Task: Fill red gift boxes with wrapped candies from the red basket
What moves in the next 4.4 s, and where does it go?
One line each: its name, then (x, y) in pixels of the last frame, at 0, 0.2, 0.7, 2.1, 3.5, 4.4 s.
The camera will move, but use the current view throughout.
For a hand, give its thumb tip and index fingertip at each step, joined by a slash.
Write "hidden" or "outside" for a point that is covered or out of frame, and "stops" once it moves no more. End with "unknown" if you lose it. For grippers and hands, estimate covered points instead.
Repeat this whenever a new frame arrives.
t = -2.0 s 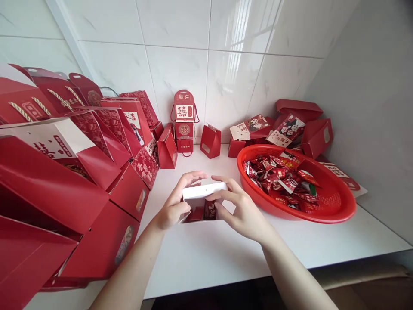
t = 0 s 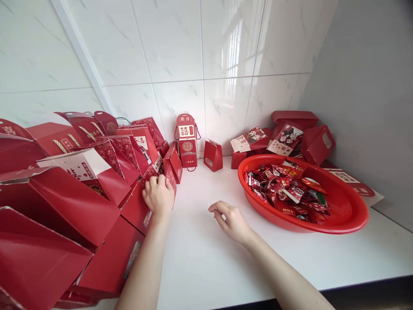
plain red gift box with oval window: (213, 155) (213, 155) (213, 155) (213, 155) (210, 167) (199, 181)
right hand: (218, 212)/(210, 212) (216, 218)/(207, 218) (215, 220)/(205, 221) (289, 188)/(279, 188) (207, 146)/(209, 149) (212, 172)/(199, 173)

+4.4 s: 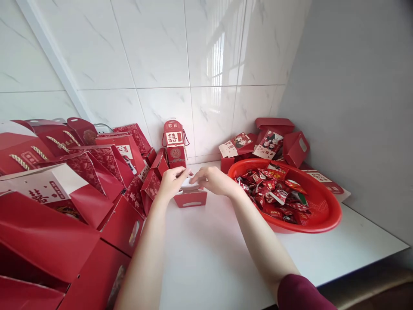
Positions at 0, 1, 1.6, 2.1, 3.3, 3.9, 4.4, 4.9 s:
plain red gift box with oval window: (190, 193) (194, 195) (195, 197) (195, 205) (194, 212) (192, 208) stops
left hand: (192, 171)/(193, 176) (194, 182)/(196, 182) (193, 183)/(194, 186) (187, 188)/(193, 184) (185, 192)/(200, 186) stops
right hand: (204, 182)/(190, 184) (198, 179)/(198, 183) (206, 183)/(199, 183) (210, 182)/(200, 178) unknown

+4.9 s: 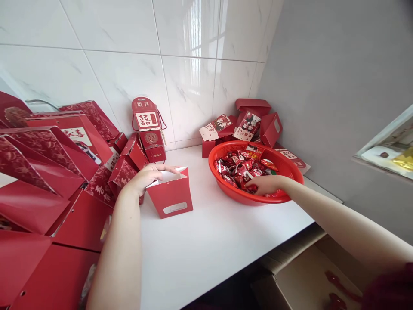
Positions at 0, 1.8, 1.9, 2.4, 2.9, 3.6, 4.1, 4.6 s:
small red wrapped candy: hidden (171, 175) (170, 172) (179, 207) stops

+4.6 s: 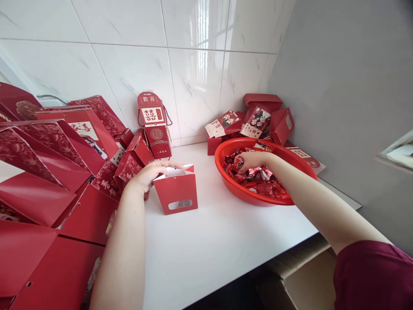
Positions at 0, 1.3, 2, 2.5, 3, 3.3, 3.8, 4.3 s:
small red wrapped candy: (238, 163) (215, 158) (168, 171) hidden hidden hidden hidden hidden
large red-orange snack packet with couple print: (261, 148) (261, 148) (261, 148) (261, 148) (261, 147) (213, 152) (170, 156) (174, 154)
left hand: (168, 175)/(181, 169) (169, 177)/(181, 169) (168, 174)/(176, 168) (168, 173)/(181, 165) (170, 165)/(176, 152) (179, 159)/(181, 141) (176, 161)/(172, 166) (181, 166)/(177, 168)
right hand: (241, 173)/(237, 166) (221, 158)/(214, 158) (170, 165)/(173, 167) (240, 151)/(239, 155) (261, 145)/(260, 145) (225, 148)/(224, 136) (176, 151)/(179, 157) (179, 148)/(189, 157)

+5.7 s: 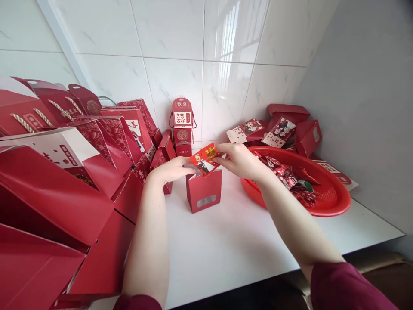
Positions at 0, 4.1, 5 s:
plain red gift box with oval window: (205, 189) (212, 182) (217, 182)
left hand: (201, 173)/(204, 172) (198, 168)/(205, 171) (205, 167)/(214, 169)

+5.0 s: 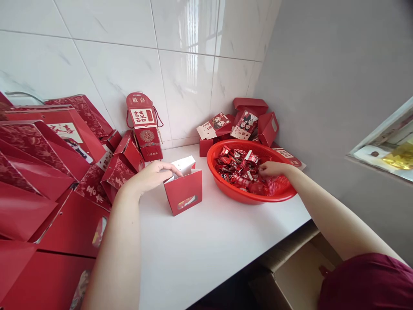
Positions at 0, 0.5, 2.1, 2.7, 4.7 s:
plain red gift box with oval window: (184, 189) (188, 203) (175, 197) hidden (80, 233)
left hand: (170, 175)/(181, 175) (177, 206)/(190, 205) (173, 184)/(167, 186) (217, 220)/(204, 214) (183, 181)/(185, 175)
right hand: (258, 173)/(261, 175) (270, 188)/(263, 185) (182, 172)/(182, 181) unknown

